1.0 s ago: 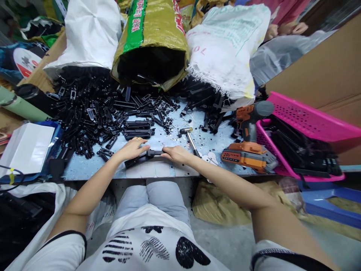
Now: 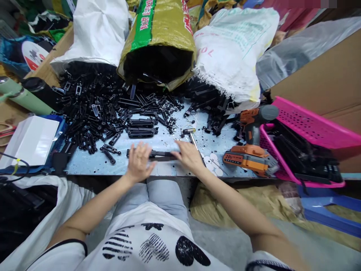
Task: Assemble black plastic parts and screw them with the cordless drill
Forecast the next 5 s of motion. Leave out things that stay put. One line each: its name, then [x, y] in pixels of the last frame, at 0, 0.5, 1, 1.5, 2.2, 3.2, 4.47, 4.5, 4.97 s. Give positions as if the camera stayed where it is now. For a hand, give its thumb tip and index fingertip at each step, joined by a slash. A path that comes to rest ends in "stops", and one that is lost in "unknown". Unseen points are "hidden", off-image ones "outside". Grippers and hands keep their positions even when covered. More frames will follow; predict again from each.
small hammer with black grip: [193, 141] [215, 132] [192, 149] [202, 150] stops
black plastic hinged assembly: [155, 154] [154, 153] [155, 155] [153, 159] [154, 159] [153, 158] [163, 182] [164, 194] [163, 174]
left hand: [157, 162]/[153, 146] [182, 180]/[174, 154] [149, 151]/[144, 152] [154, 164]/[150, 150] [156, 164]/[152, 153] [134, 149]/[134, 147] [153, 172]/[150, 173] [151, 178]/[150, 179] [154, 185]/[159, 161]
right hand: [172, 152]/[176, 143] [211, 163]/[197, 164] [188, 155]/[192, 149] [166, 160]/[164, 158] [166, 156]/[165, 155] [185, 130]/[184, 127] [174, 180]/[180, 174] [178, 187]/[181, 179] [147, 147]/[145, 139]

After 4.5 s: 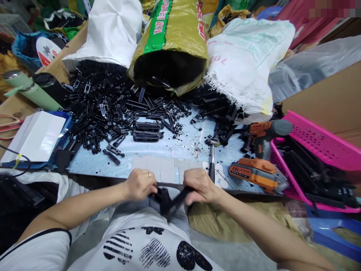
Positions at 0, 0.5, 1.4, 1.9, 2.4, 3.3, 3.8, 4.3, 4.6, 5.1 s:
black plastic hinged assembly: [168, 203] [167, 182] [142, 146] stops
black plastic channel bar: hidden hidden [180, 98] [168, 161] [161, 161] [166, 160] [160, 161] [155, 170] [151, 165] [148, 166]
short black plastic link: hidden hidden hidden hidden [145, 159] [154, 162] [154, 159] hidden hidden hidden
left hand: [157, 187]/[155, 187] [159, 194]/[165, 168] [132, 115]/[131, 116] [141, 134]/[142, 134] [144, 161]/[148, 156] [156, 164]/[158, 154] [153, 162]/[156, 150] [152, 170]/[162, 166] [152, 166]/[158, 161] [157, 171]/[161, 163]
right hand: [185, 199]/[188, 189] [153, 152]/[151, 144] [182, 104]/[185, 99] [177, 167]/[176, 161] [162, 167]/[157, 158] [163, 166]/[161, 151] [157, 168]/[158, 150] [191, 122]/[189, 116] [202, 114]/[198, 113] [199, 116]/[194, 114]

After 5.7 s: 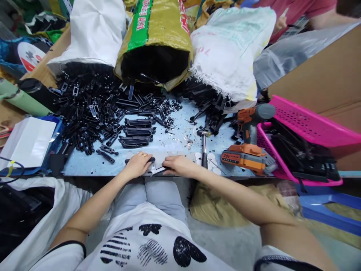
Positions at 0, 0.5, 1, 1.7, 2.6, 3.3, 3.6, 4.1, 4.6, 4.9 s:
black plastic channel bar: [144, 160] [151, 164] [154, 160] [150, 160] [153, 161] [156, 166] [157, 230] [140, 157] [136, 149] [136, 149]
black plastic channel bar: hidden hidden hidden hidden hidden hidden hidden hidden [134, 87] [144, 90]
thin black plastic arm: [160, 170] [161, 167] [167, 164] [176, 163] [177, 164] [165, 168] [170, 231] hidden hidden hidden
left hand: [151, 163]/[153, 156] [157, 171]/[152, 159] [167, 140]/[170, 136] [131, 156]/[132, 157] [145, 166]/[147, 157] [153, 163]/[146, 161] [130, 216]/[146, 207] [142, 161]/[143, 152] [125, 135]/[122, 127] [113, 124]/[120, 121]
right hand: [164, 171]/[166, 166] [161, 169]/[164, 165] [169, 167]/[170, 162] [175, 140]/[173, 138] [165, 166]/[161, 160] [164, 173]/[173, 167] [173, 231]/[157, 210] [141, 110]/[141, 107] [132, 89]/[137, 84] [140, 88]/[140, 89]

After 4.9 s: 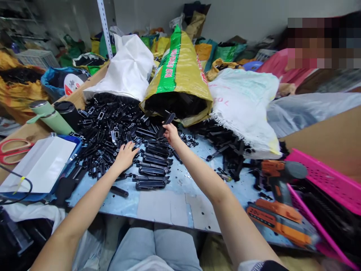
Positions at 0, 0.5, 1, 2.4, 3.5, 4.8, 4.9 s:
black plastic channel bar: [166, 126] [174, 195] [180, 202] [178, 200] [159, 192] [165, 201] [169, 203]
short black plastic link: hidden [135, 152] [161, 189] [167, 196] hidden hidden hidden
thin black plastic arm: hidden hidden hidden hidden [222, 148] [176, 204] [179, 205]
left hand: [130, 153]/[137, 150] [139, 163]/[140, 157] [165, 199]/[164, 189] [169, 207]/[173, 194] [158, 195]/[162, 191] [171, 213]/[169, 199] [178, 211]/[175, 196]
right hand: [163, 124]/[162, 123] [175, 205]/[172, 189] [180, 198]/[177, 185] [178, 212]/[177, 189] [216, 148]/[215, 144] [179, 212]/[183, 205] [182, 212]/[186, 206]

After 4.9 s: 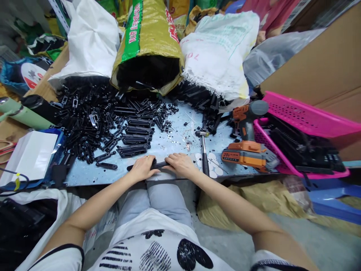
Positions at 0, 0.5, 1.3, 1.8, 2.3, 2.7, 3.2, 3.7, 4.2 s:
black plastic channel bar: [155, 165] [155, 161] [151, 164] [151, 163] [145, 168] [145, 167] [163, 166] [162, 166] [155, 219]
thin black plastic arm: [163, 164] [176, 162] [178, 165] [177, 165] [179, 170] [179, 170] [173, 170] [174, 164] [168, 212]
left hand: [160, 168]/[157, 157] [167, 132]/[169, 133] [133, 161]/[138, 163] [139, 161]/[140, 158] [143, 172]/[139, 175] [145, 171]/[143, 175] [162, 174]/[160, 162] [158, 171]/[155, 162] [128, 203]/[139, 212]
right hand: [164, 167]/[168, 163] [185, 123]/[182, 123] [163, 161]/[158, 159] [163, 171]/[161, 157] [147, 170]/[143, 161] [141, 165]/[133, 160] [166, 172]/[164, 160] [167, 171]/[171, 161] [164, 206]/[160, 201]

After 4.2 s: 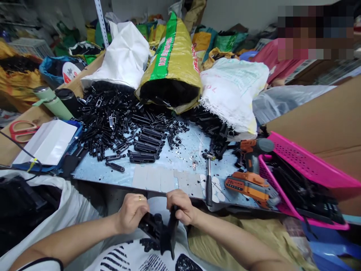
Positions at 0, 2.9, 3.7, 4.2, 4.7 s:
orange and grey cordless drill: [252, 161] [165, 118] [156, 133] [144, 140] [136, 154]
left hand: [145, 207]/[148, 219] [170, 149]/[162, 139] [162, 167]/[157, 153] stops
right hand: [179, 216]/[170, 213] [157, 126]/[160, 124] [148, 144]/[149, 143] [137, 151]/[141, 150] [131, 165]/[133, 162]

